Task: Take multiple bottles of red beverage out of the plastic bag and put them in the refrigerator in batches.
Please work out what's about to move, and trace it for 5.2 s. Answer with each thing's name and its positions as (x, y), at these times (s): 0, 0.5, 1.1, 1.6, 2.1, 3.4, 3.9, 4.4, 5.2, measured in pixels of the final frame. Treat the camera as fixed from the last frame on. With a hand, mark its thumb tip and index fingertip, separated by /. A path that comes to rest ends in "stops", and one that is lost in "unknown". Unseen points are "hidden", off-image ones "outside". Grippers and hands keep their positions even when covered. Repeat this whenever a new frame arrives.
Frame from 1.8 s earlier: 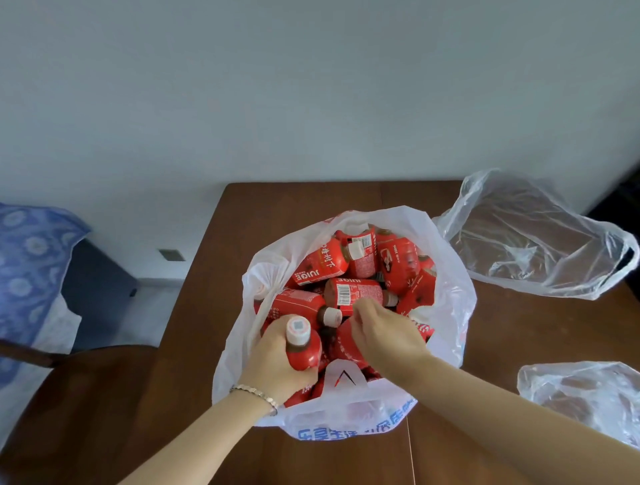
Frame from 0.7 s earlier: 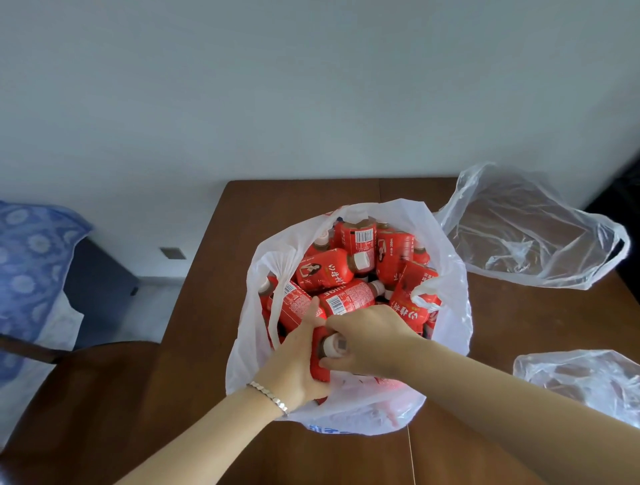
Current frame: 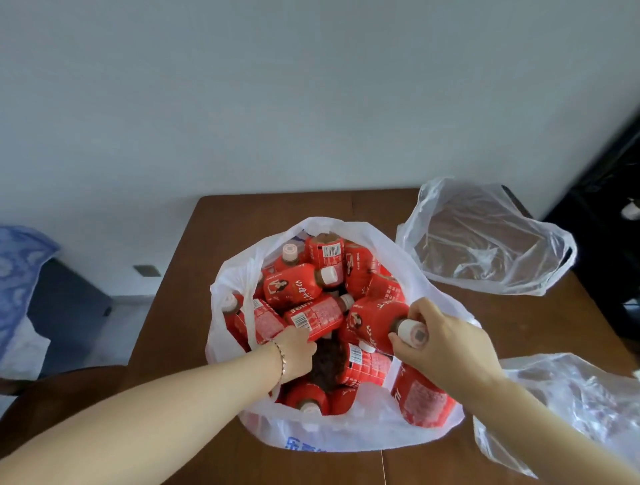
red juice bottle with white cap: (376, 322) (358, 308) (534, 266) hidden hidden hidden hidden hidden hidden
red juice bottle with white cap: (424, 394) (405, 381) (577, 436) hidden hidden hidden hidden hidden hidden
red juice bottle with white cap: hidden (285, 297) (411, 291) hidden hidden hidden hidden hidden hidden
left hand: (298, 356)/(303, 346) (293, 265)/(276, 260) (499, 247)/(477, 232) unknown
right hand: (385, 328)/(407, 319) (364, 303)/(386, 298) (556, 257)/(639, 247) unknown

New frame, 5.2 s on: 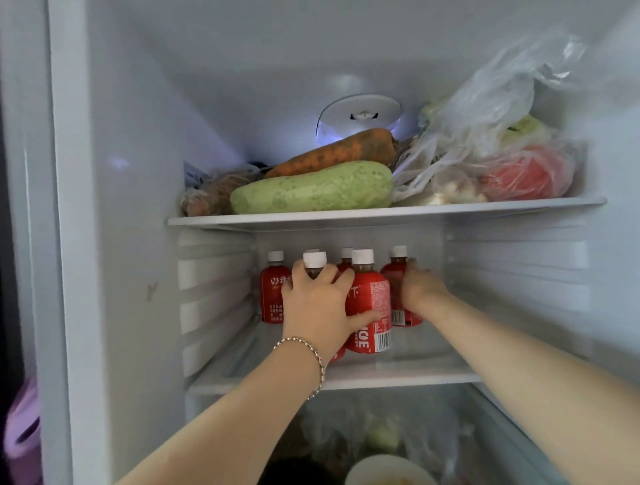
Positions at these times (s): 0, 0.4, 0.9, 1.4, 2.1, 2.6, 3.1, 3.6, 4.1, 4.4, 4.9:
red juice bottle with white cap: (367, 307) (368, 306) (424, 287) (422, 280) (422, 283) (422, 283) (422, 283) hidden hidden hidden hidden
red juice bottle with white cap: (401, 291) (386, 281) (386, 281) (386, 281) (386, 281) (386, 281) (386, 281) hidden hidden hidden hidden
red juice bottle with white cap: (316, 310) (317, 311) (320, 299) (286, 297) (269, 297) (269, 297) (269, 297) hidden hidden hidden hidden
left hand: (380, 311)/(351, 264) (380, 309)/(347, 274) (352, 311)/(348, 276) (315, 320)/(311, 276) (331, 307)/(332, 292) (345, 314)/(340, 317) (280, 369)/(284, 375) unknown
right hand: (390, 281)/(408, 266) (346, 285)/(353, 268) (401, 268)/(437, 257) (369, 303)/(420, 257) (356, 316)/(361, 313) (357, 320)/(356, 318) (306, 351)/(307, 361) unknown

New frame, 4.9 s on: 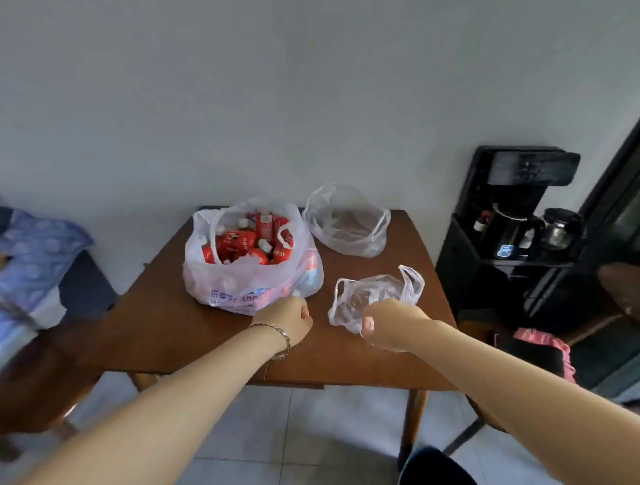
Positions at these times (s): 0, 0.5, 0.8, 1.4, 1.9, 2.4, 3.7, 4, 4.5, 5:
red juice bottle with white cap: hidden hidden (260, 243) (244, 261) (231, 237) (215, 244) (221, 208) (253, 207) (389, 429) hidden
red juice bottle with white cap: hidden hidden (285, 235) (272, 247) (259, 248) (245, 239) (257, 194) (292, 204) outside hidden
red juice bottle with white cap: hidden hidden hidden hidden hidden hidden (277, 183) (320, 215) outside hidden
left hand: (303, 308)/(307, 320) (253, 240)/(260, 239) (260, 236)/(267, 236) (246, 256)/(246, 256) (246, 229)/(242, 228) (245, 232)/(234, 237) (264, 187)/(252, 189) (300, 202)/(287, 196) outside unknown
right hand: (368, 322)/(372, 334) (271, 228)/(267, 229) (271, 253)/(273, 243) (264, 259)/(271, 238) (248, 263)/(258, 238) (234, 254)/(243, 233) (271, 172)/(282, 172) (322, 202)/(332, 200) outside unknown

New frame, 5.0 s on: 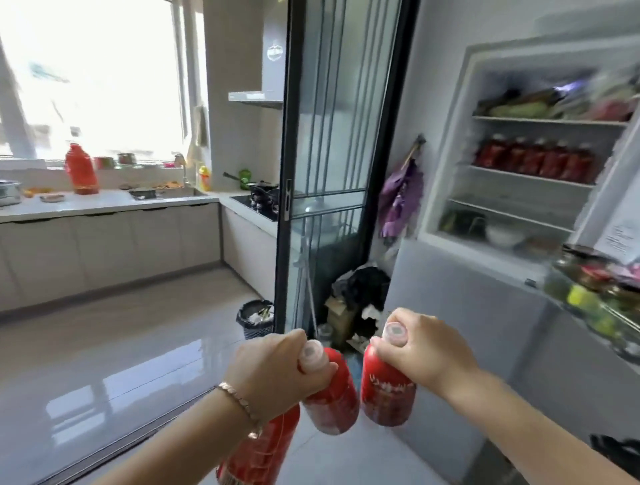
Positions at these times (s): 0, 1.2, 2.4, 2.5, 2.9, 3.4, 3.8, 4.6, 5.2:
red juice bottle with white cap: (258, 447) (463, 168) (493, 153) (496, 152) (502, 153) (504, 153) (504, 153) (502, 147) hidden
red juice bottle with white cap: (329, 392) (489, 153) (513, 151) (515, 153) (517, 155) (521, 155) (522, 156) (516, 149) hidden
red juice bottle with white cap: (388, 381) (509, 164) (531, 155) (533, 155) (541, 154) (543, 156) (544, 156) (531, 151) hidden
left hand: (338, 361)/(291, 361) (505, 144)/(489, 144) (530, 131)/(515, 132) (522, 126)/(510, 132) (516, 145)/(514, 129) (510, 159)/(501, 135) (509, 160)/(491, 139) (461, 160)/(458, 165) (314, 239)/(306, 247)
right hand: (368, 332)/(393, 339) (512, 145)/(520, 150) (506, 157)/(525, 142) (507, 156)/(526, 144) (510, 157)/(536, 143) (512, 162)/(543, 143) (514, 163)/(556, 145) (477, 166)/(476, 170) (339, 231)/(335, 233)

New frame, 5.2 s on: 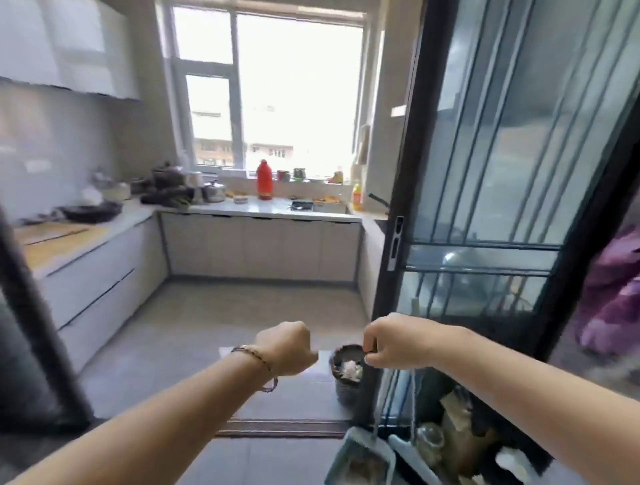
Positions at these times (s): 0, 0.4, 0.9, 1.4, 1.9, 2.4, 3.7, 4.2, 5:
left hand: (317, 347)/(304, 353) outside unknown
right hand: (362, 354)/(362, 350) outside unknown

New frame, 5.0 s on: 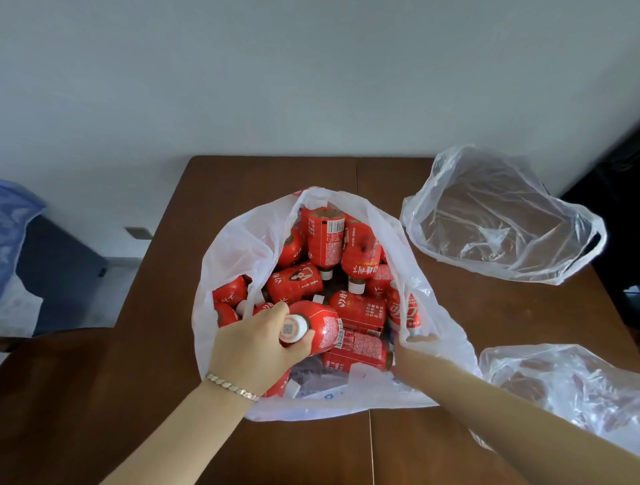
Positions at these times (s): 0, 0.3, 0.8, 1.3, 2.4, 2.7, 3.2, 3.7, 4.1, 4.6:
red juice bottle with white cap: (275, 383) (279, 392) (268, 387) (344, 321) hidden hidden hidden hidden hidden hidden
red juice bottle with white cap: (313, 327) (320, 335) (306, 326) (443, 267) hidden hidden hidden hidden hidden hidden
red juice bottle with white cap: (358, 352) (348, 366) (385, 359) (602, 306) hidden hidden hidden hidden hidden hidden
left hand: (314, 329)/(287, 330) (319, 347)/(294, 340) (311, 328)/(284, 317) (465, 255)/(404, 232) unknown
right hand: (384, 373)/(386, 354) (366, 375)/(362, 356) (360, 340)/(363, 318) (536, 243)/(559, 232) unknown

